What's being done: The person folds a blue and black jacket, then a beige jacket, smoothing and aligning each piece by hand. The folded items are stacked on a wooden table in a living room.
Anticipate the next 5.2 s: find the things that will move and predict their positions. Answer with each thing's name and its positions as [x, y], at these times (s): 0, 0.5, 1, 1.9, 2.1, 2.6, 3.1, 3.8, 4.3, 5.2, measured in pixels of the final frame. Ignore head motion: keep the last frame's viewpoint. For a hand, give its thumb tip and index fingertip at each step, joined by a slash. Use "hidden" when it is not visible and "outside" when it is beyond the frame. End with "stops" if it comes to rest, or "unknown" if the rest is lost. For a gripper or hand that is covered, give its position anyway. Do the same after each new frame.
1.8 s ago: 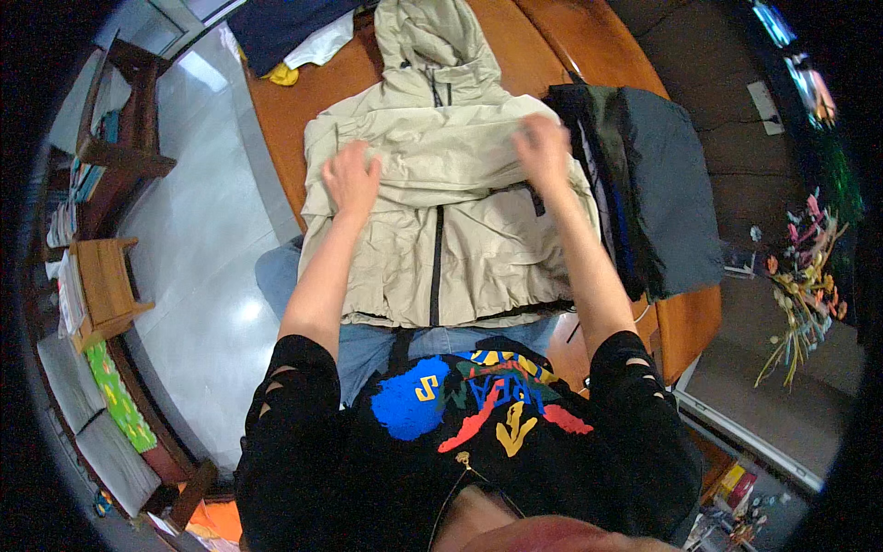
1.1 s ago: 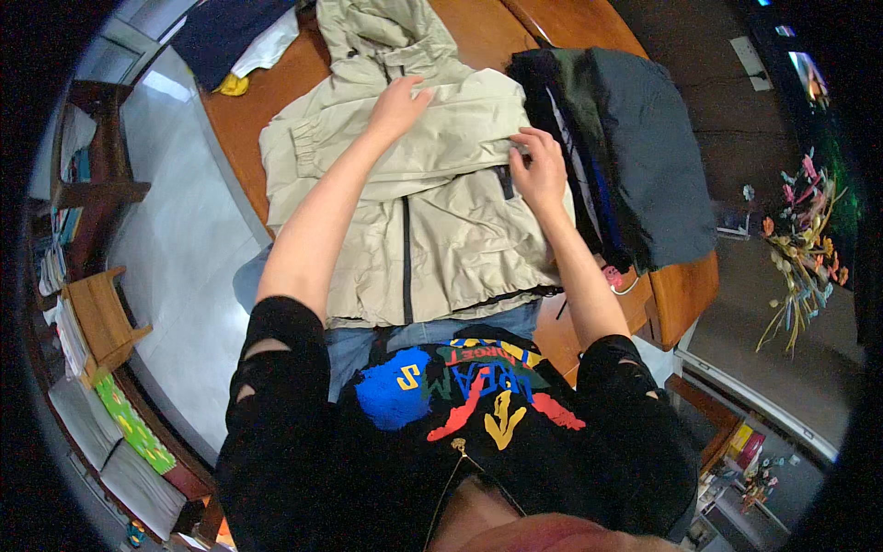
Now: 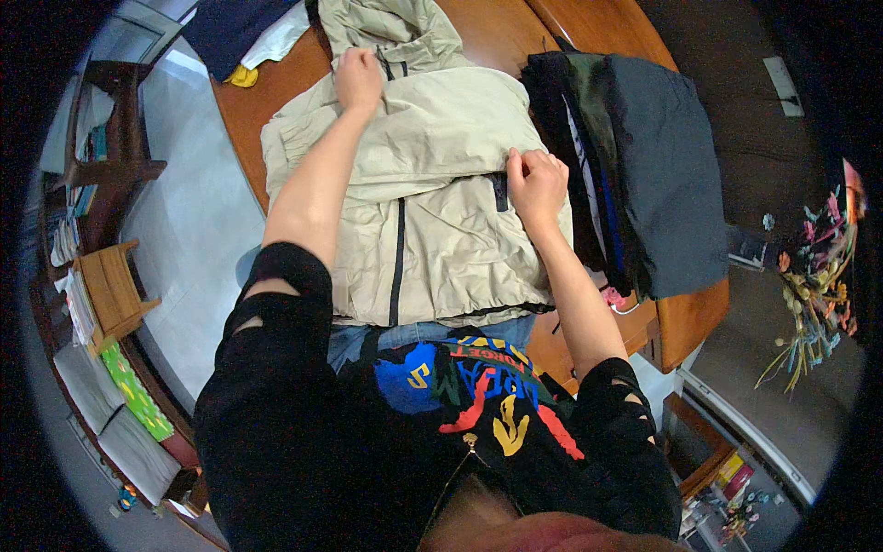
beige hooded jacket: [414, 179] [410, 180] [406, 179] [410, 181] [407, 174] [409, 174] [406, 173] [409, 161] [409, 160] [399, 155]
phone in pink case: [613, 298] [613, 298] [613, 298] [613, 298] [614, 313] [620, 318] [619, 317] [626, 319] stops
left hand: [380, 53]/[373, 56] [354, 134]/[337, 111] [397, 172]/[381, 141] [355, 193]/[347, 163] [354, 190]/[345, 161] [355, 194]/[346, 164] [354, 199]/[347, 166] [351, 196]/[344, 163] [350, 197]/[344, 163] [344, 200]/[340, 162]
right hand: [512, 154]/[521, 168] [516, 150]/[526, 164] [464, 125]/[472, 91] [583, 323]/[591, 342] [579, 290]/[592, 319] [589, 297]/[607, 313] [587, 288]/[602, 293] [586, 277]/[610, 291] stops

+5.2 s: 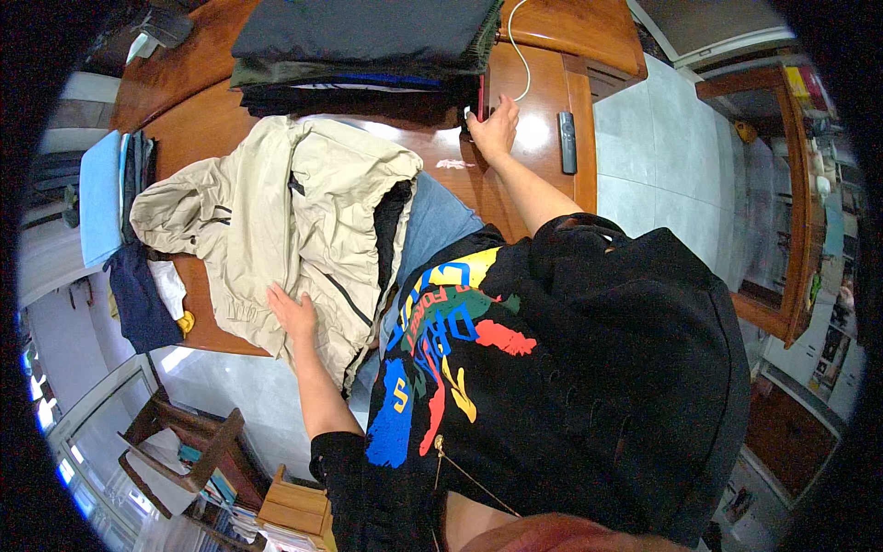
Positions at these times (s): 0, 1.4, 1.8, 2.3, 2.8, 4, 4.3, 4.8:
beige hooded jacket: [290, 235] [294, 231] [294, 232] [293, 233] [295, 231] [304, 223] [304, 226] [284, 262]
phone in pink case: [483, 99] [485, 95] [485, 96] [485, 97] [485, 97] [505, 105] [505, 103] [435, 150]
right hand: [470, 113]/[503, 96] [467, 109]/[501, 90] [467, 109]/[502, 91] [467, 111]/[502, 94] [471, 111]/[501, 103] [515, 119]/[525, 117] [525, 117]/[536, 108] [256, 204]/[245, 194]

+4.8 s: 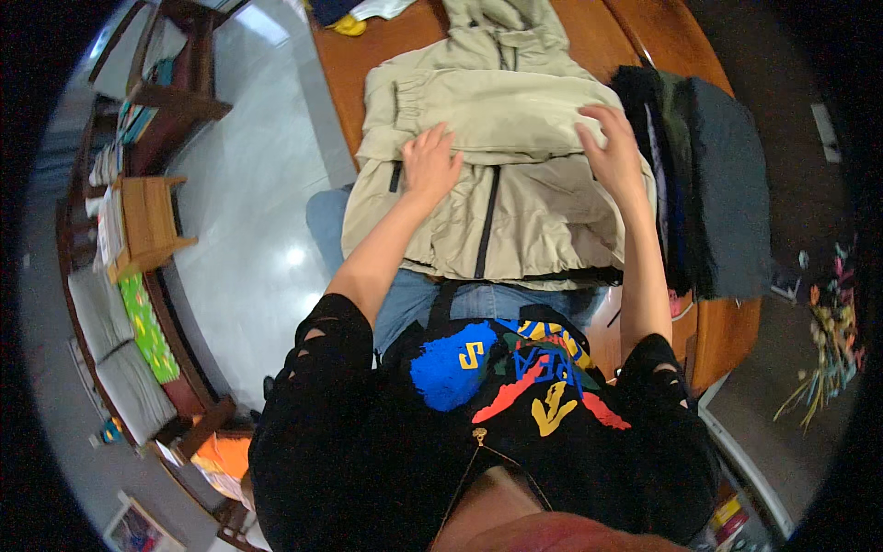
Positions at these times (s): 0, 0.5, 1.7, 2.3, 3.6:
left hand: [456, 160]/[450, 131] [428, 108]/[403, 85] [411, 107]/[397, 98] [457, 135]/[473, 124] [505, 94]/[486, 52]
right hand: [580, 128]/[585, 112] [532, 109]/[549, 86] [557, 143]/[552, 127] [513, 165]/[513, 153] [532, 194]/[532, 176]

